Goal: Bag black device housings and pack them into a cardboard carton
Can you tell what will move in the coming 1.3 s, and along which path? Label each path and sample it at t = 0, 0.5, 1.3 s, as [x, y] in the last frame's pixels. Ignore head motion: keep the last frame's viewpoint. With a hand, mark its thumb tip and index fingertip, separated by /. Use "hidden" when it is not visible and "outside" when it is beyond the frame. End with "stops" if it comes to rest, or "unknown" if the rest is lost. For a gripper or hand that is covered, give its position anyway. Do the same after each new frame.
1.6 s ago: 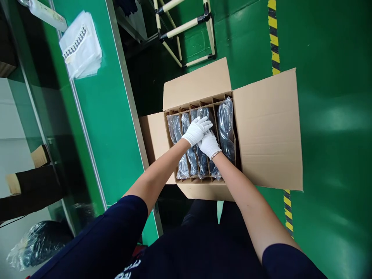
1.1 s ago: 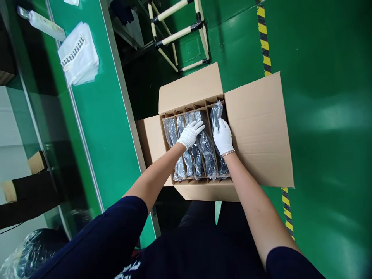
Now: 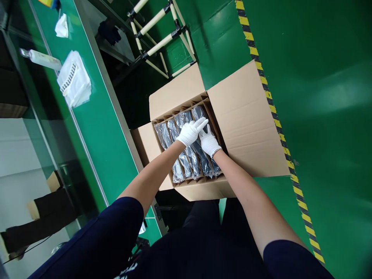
left hand: [195, 128]/[204, 121] [188, 131]/[197, 119] [187, 133]/[195, 119]
right hand: [203, 141]/[194, 132] [208, 133]/[205, 121] [206, 132]/[203, 118]

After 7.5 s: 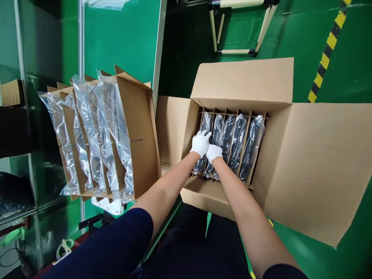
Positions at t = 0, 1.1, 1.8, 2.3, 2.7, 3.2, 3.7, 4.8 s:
left hand: [206, 141]/[210, 135] [211, 137]/[218, 133] [210, 136]/[216, 137] [209, 133]/[218, 128] [206, 134]/[213, 125] [206, 134]/[210, 124] [222, 137]/[229, 136] [226, 138]/[234, 137]
right hand: [207, 146]/[207, 145] [210, 148]/[208, 147] [219, 143]/[218, 141] [217, 142]/[216, 134] [215, 141]/[212, 129] [218, 142]/[220, 132] [222, 145]/[225, 136] [230, 147]/[230, 143]

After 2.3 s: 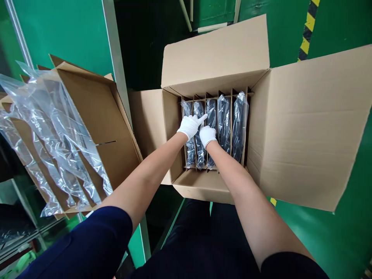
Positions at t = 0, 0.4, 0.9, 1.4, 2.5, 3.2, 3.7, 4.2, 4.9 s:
bagged black housing: [239, 128] [239, 128] [239, 128] [239, 128] [239, 128] [235, 128] [233, 130] [231, 131] [231, 134]
left hand: [195, 122]/[204, 115] [192, 124]/[197, 113] [191, 124]/[195, 113] [209, 124]/[216, 122] [213, 124]/[222, 122] [212, 124]/[220, 120] [226, 118]/[231, 114] [218, 122]/[227, 112] [229, 118]/[224, 118]
right hand: [204, 130]/[203, 122] [203, 130]/[198, 117] [205, 130]/[206, 119] [211, 132]/[213, 123] [219, 133]/[219, 129] [230, 129]/[232, 120] [229, 131]/[226, 127] [227, 135]/[231, 133] [226, 142]/[224, 129]

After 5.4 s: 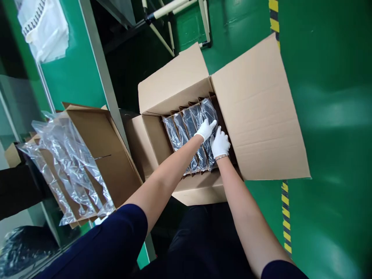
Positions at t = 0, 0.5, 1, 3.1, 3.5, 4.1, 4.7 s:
cardboard divider tray of bagged housings: [78, 167] [78, 167] [98, 163] [160, 157] [195, 154] [192, 144] [198, 140]
bagged black housing: [213, 130] [212, 132] [186, 143] hidden hidden hidden hidden
right hand: [214, 137]/[221, 127] [211, 136]/[217, 124] [134, 158]/[147, 145] [175, 156]/[184, 152] [223, 148]/[224, 142] [209, 137]/[214, 127] [217, 130]/[222, 126]

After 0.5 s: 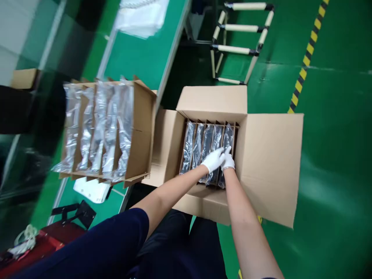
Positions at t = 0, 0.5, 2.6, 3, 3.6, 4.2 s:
cardboard divider tray of bagged housings: [105, 132] [119, 131] [178, 154] [207, 166] [205, 156] [211, 155]
bagged black housing: [227, 155] [213, 155] hidden hidden hidden hidden
left hand: [225, 156]/[227, 151] [44, 137]/[47, 134] unknown
right hand: [222, 156]/[230, 150] [162, 145]/[171, 138] [210, 163]/[211, 162] [242, 173]/[240, 169] [227, 159]/[231, 152] [232, 155]/[234, 153]

